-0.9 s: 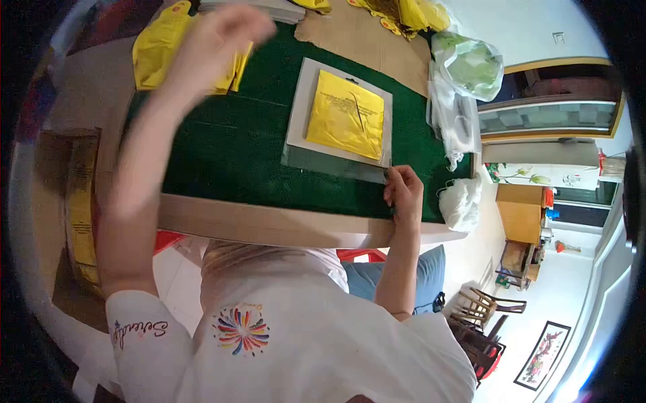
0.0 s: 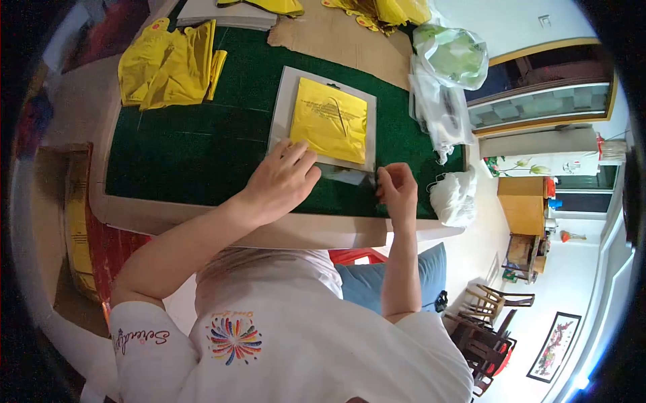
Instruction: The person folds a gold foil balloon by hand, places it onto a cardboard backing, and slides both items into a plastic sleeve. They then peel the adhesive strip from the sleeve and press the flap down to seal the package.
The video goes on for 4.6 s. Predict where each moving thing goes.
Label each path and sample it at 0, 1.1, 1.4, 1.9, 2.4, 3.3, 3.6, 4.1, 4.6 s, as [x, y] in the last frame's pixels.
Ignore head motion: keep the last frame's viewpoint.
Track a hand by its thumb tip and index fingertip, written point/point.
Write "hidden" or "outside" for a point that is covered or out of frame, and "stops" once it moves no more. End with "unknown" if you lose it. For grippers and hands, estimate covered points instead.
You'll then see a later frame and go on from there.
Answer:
left hand: [308, 179]/[303, 174] [273, 174]/[277, 166] [271, 170]/[273, 163] [276, 170]/[278, 163] [282, 162]/[280, 160] [277, 163]/[280, 155] [275, 155]/[278, 147] [289, 180]/[306, 165] [287, 183]/[299, 170]
right hand: [380, 170]/[383, 173] [374, 183]/[374, 175] [374, 181]/[375, 174] [373, 182]/[375, 175] [380, 170]/[381, 171] [376, 156]/[382, 164] [376, 156]/[384, 153] [386, 154]/[390, 152] [395, 153]/[398, 147]

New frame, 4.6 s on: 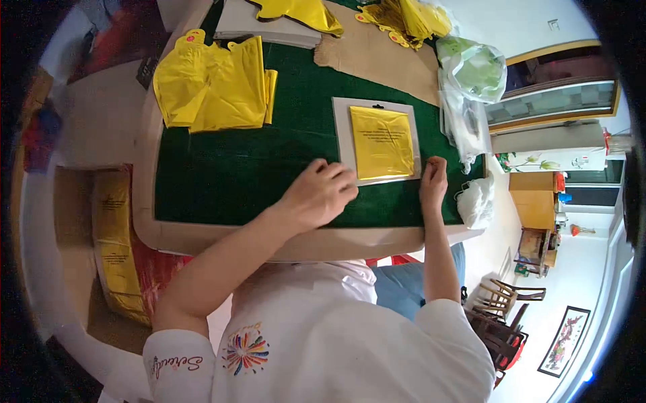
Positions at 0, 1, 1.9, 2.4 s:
gold foil balloon package in clear sleeve: [381, 142] [380, 146] [233, 119] [117, 277]
left hand: [341, 201]/[353, 188] [325, 155]/[323, 151] [120, 160]/[117, 145] [73, 292]/[71, 286]
right hand: [429, 165]/[431, 160] [420, 156]/[420, 154] [426, 160]/[418, 158] [414, 163]/[408, 163]

